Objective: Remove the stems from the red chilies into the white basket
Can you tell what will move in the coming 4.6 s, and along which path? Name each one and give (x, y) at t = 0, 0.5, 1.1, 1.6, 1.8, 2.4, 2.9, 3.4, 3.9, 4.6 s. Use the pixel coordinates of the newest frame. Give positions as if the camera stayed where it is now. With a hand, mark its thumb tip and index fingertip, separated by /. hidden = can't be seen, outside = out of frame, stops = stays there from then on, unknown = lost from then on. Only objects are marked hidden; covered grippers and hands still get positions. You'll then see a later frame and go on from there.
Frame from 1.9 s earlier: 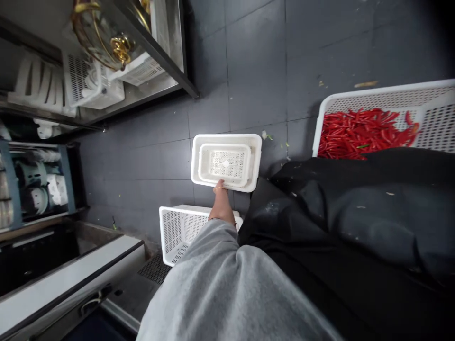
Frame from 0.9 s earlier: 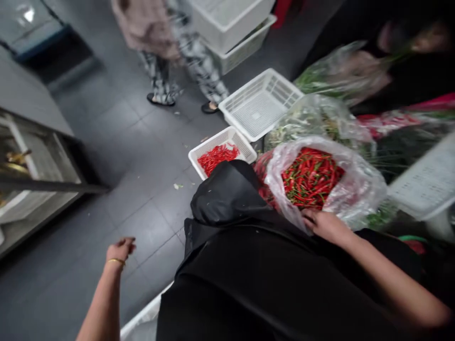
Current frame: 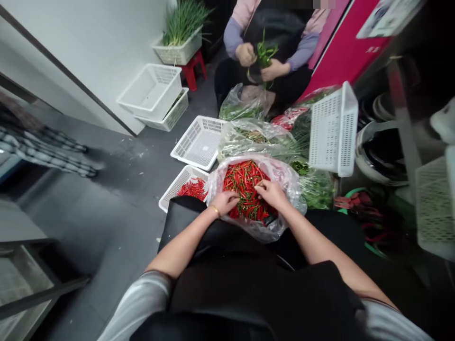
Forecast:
handful of red chilies: hidden hidden hidden (242, 204) (239, 203) (241, 196) (223, 196) (219, 196) (232, 203) (221, 194)
left hand: (240, 203)/(240, 204) (246, 202)/(244, 206) (241, 190)/(241, 196) (246, 205)/(247, 204) (244, 205)/(244, 209) (249, 202)/(244, 203) (227, 199)/(229, 199) (226, 194)/(222, 197) (245, 207)/(237, 210) (227, 184)/(223, 194)
right hand: (254, 187)/(255, 190) (242, 187)/(247, 185) (257, 189)/(257, 188) (252, 206)/(252, 211) (251, 194)/(250, 195) (245, 192)/(248, 199) (244, 187)/(250, 184) (238, 181)/(243, 180) (237, 204)/(245, 213) (237, 176)/(242, 177)

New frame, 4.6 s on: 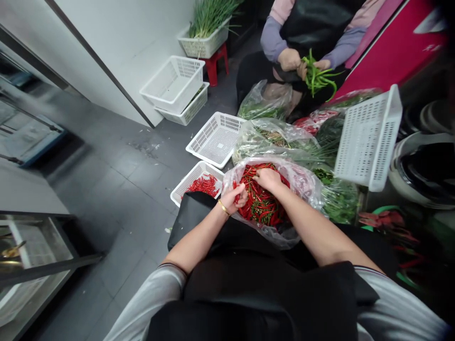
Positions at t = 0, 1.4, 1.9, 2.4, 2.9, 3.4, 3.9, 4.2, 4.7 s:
handful of red chilies: (238, 192) (263, 206) (247, 189) (244, 187) (254, 190) (252, 194) (251, 193) (252, 194) (248, 208)
left hand: (246, 183)/(240, 192) (261, 202)/(255, 201) (253, 195)/(250, 198) (255, 191)/(253, 189) (266, 194)/(257, 196) (261, 194)/(252, 199) (264, 193)/(254, 196) (267, 201)/(253, 200) (261, 203)/(252, 207)
right hand: (255, 176)/(260, 177) (256, 192)/(262, 202) unknown

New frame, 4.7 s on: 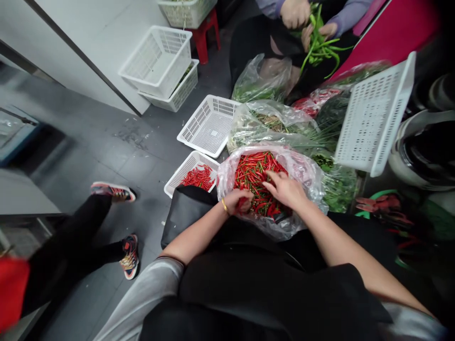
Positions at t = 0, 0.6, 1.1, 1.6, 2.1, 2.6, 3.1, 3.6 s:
handful of red chilies: (243, 202) (260, 168) (257, 179) (257, 175) (256, 172) (252, 179) (259, 177) (259, 179)
left hand: (257, 197)/(248, 201) (274, 178)/(267, 176) (275, 182)/(265, 186) unknown
right hand: (262, 181)/(266, 177) (267, 162)/(270, 167) (272, 173)/(274, 175) (267, 176)/(263, 171) (266, 170)/(270, 173) (272, 185)/(268, 185) (268, 172)/(270, 173) (270, 177)/(273, 181)

